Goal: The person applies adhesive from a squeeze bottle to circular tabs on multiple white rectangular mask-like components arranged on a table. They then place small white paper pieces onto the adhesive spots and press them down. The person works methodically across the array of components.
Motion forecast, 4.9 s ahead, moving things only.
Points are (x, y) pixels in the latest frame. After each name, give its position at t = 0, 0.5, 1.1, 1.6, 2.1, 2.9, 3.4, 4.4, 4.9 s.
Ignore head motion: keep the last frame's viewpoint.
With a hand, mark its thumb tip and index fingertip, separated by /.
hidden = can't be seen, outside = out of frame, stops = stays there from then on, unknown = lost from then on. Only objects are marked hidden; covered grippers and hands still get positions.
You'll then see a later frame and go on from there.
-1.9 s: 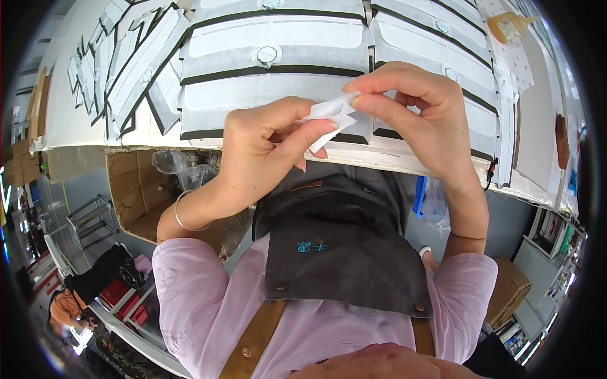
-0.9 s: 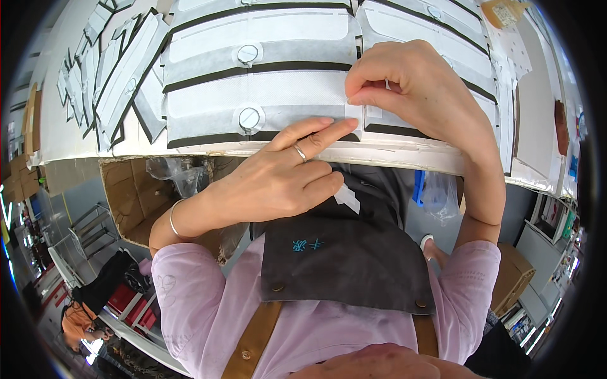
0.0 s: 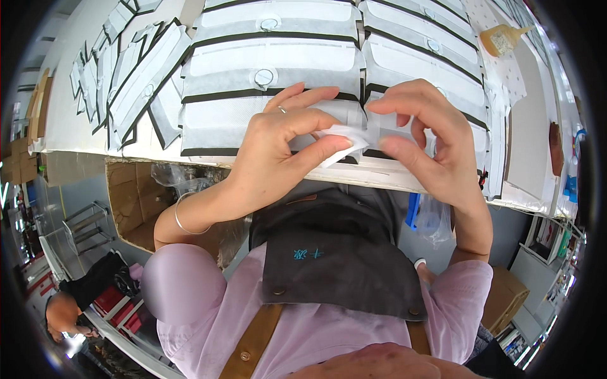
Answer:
bunch of white paper strips: (343, 143) (349, 139) (361, 126) (368, 125) (353, 93) (322, 115) (335, 140) (334, 152) (342, 153)
small white paper strip: hidden (370, 125) (374, 69) (372, 62) (373, 70) stops
left hand: (340, 147)/(337, 136) (346, 142)/(342, 133) (349, 132)/(338, 119) (362, 136)/(349, 123) (352, 96)/(340, 92) (313, 116)/(307, 110) (328, 147)/(317, 136) (324, 158)/(318, 149) (332, 162)/(326, 150)
right hand: (381, 141)/(373, 117) (380, 127)/(379, 117) (380, 55)/(390, 58) (376, 55)/(384, 55) (402, 70)/(381, 53) (366, 71)/(376, 62) (359, 62)/(361, 54) (360, 63)/(366, 55) (357, 57)/(361, 49)

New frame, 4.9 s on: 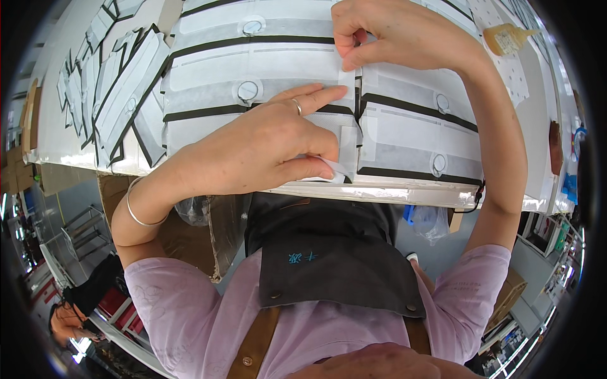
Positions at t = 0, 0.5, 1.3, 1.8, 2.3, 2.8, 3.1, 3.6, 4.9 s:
bunch of white paper strips: (335, 170) (336, 171) (335, 81) (340, 78) (350, 74) (356, 85) (343, 31) (320, 22) hidden
small white paper strip: hidden hidden hidden hidden hidden hidden hidden (339, 0) (341, 15)
left hand: (325, 180)/(318, 166) (325, 178)/(319, 165) (339, 84)/(323, 88) (339, 72)/(329, 68) (361, 71)/(348, 66) (362, 80)/(354, 75) (346, 26)/(342, 25) (327, 5)/(328, 18) (313, 62)/(310, 58)
right hand: (351, 61)/(356, 52) (349, 54)/(350, 43) (354, 74)/(353, 66) (379, 13)/(387, 19) (369, 9)/(378, 14) (369, 7)/(374, 6) (390, 21)/(368, 8) (336, 6)/(344, 15) (338, 15)/(350, 17)

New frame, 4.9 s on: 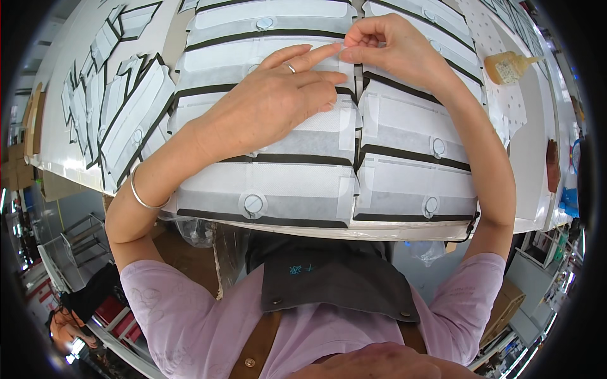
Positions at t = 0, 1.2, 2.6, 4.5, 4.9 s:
bunch of white paper strips: hidden (308, 16) (333, 3) (321, 3) outside
small white paper strip: hidden (381, 31) hidden (370, 15) (370, 15)
small white paper strip: hidden hidden hidden (373, 7) outside
left hand: (315, 107)/(313, 103) (317, 11)/(319, 27) (354, 11)/(344, 19) outside/(335, 12) outside
right hand: (341, 55)/(353, 56) (384, 25)/(393, 32) (363, 6)/(360, 6) outside/(378, 2) outside

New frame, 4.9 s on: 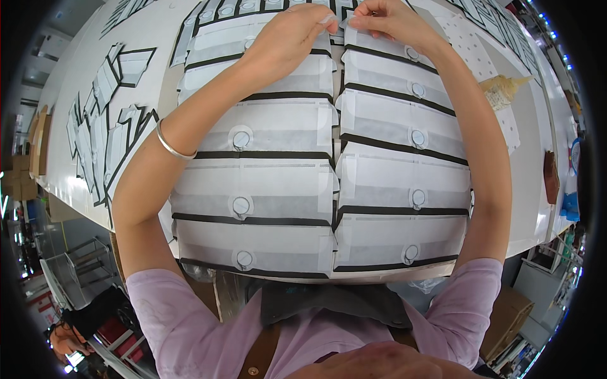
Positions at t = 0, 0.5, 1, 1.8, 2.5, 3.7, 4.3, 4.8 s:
bunch of white paper strips: (328, 21) (346, 46) (345, 46) (278, 34) hidden hidden hidden hidden
small white paper strip: hidden hidden hidden hidden hidden (213, 230) (189, 275) (176, 246)
left hand: (327, 21)/(329, 26) (330, 45)/(346, 40) (334, 41)/(341, 38) (286, 21)/(292, 36) (306, 58)/(306, 58) (234, 219)/(198, 175) (193, 264)/(171, 253) (211, 265)/(187, 242)
right hand: (350, 22)/(357, 29) (347, 23)/(352, 28) (360, 31)/(351, 25) (320, 25)/(326, 27) (327, 26)/(333, 27) (236, 215)/(239, 201) (202, 250)/(213, 243) (187, 217)/(203, 210)

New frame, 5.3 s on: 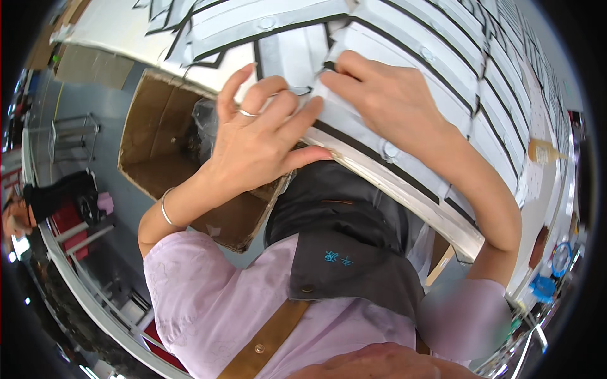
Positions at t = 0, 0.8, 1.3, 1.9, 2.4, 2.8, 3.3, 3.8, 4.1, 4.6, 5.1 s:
stack of white paper strips: hidden (517, 173) (517, 168) (516, 170) (388, 150) (304, 116) (329, 89) (329, 62) (343, 36) (313, 13) outside
small white paper strip: hidden hidden hidden hidden (411, 140) (342, 56) (338, 45) stops
small white paper strip: hidden hidden hidden hidden hidden hidden hidden hidden hidden (375, 21) (364, 5)
left hand: (323, 156)/(313, 99) (385, 122)/(399, 83) (471, 176)/(489, 159) (514, 179)/(509, 167) (389, 161)/(380, 154) (294, 124)/(303, 111) (297, 92)/(318, 81) (310, 72)/(323, 55) (346, 47)/(336, 44) (325, 19)/(324, 25) (328, 7)/(322, 5)
right hand: (346, 93)/(345, 90) (521, 181)/(524, 176) (519, 174)/(521, 177) (524, 174)/(522, 173) (418, 140)/(426, 137) (348, 49)/(364, 50) (346, 42)/(359, 42) (372, 51)/(357, 37) (356, 30)/(357, 31) (372, 17)/(372, 17) (364, 2)/(367, 4)

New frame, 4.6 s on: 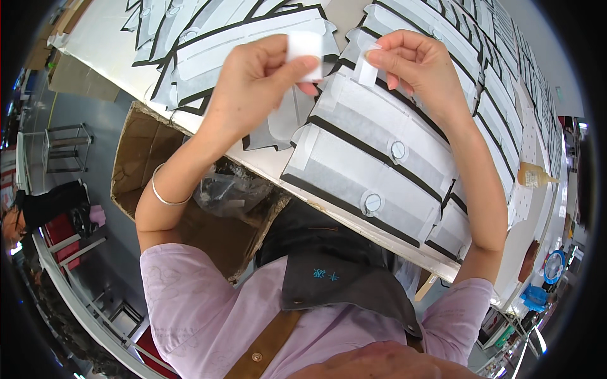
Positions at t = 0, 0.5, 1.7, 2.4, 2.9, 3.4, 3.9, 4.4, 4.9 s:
stack of white paper strips: (304, 54) (313, 36) (349, 65) (359, 77) (365, 57) (356, 28) (367, 38) (353, 22) (329, 22)
small white paper strip: (369, 68) (359, 43) stops
small white paper strip: hidden hidden (380, 43) (385, 29) (387, 20) (368, 17) (370, 12) (367, 17) (367, 17)
left hand: (316, 63)/(315, 68) (321, 47)/(315, 43) (330, 69)/(349, 55) (337, 77)/(349, 61) (349, 60)/(360, 43) (344, 32)/(356, 19) (354, 35)/(371, 23) (342, 24)/(356, 14) (340, 29)/(335, 30)
right hand: (366, 61)/(367, 57) (360, 37)/(363, 37) (378, 38)/(373, 28) (391, 60)/(371, 40) (389, 10)/(392, 12) (369, 6)/(372, 9) (374, 10)/(375, 6) (394, 26)/(373, 10) (408, 42)/(370, 23)

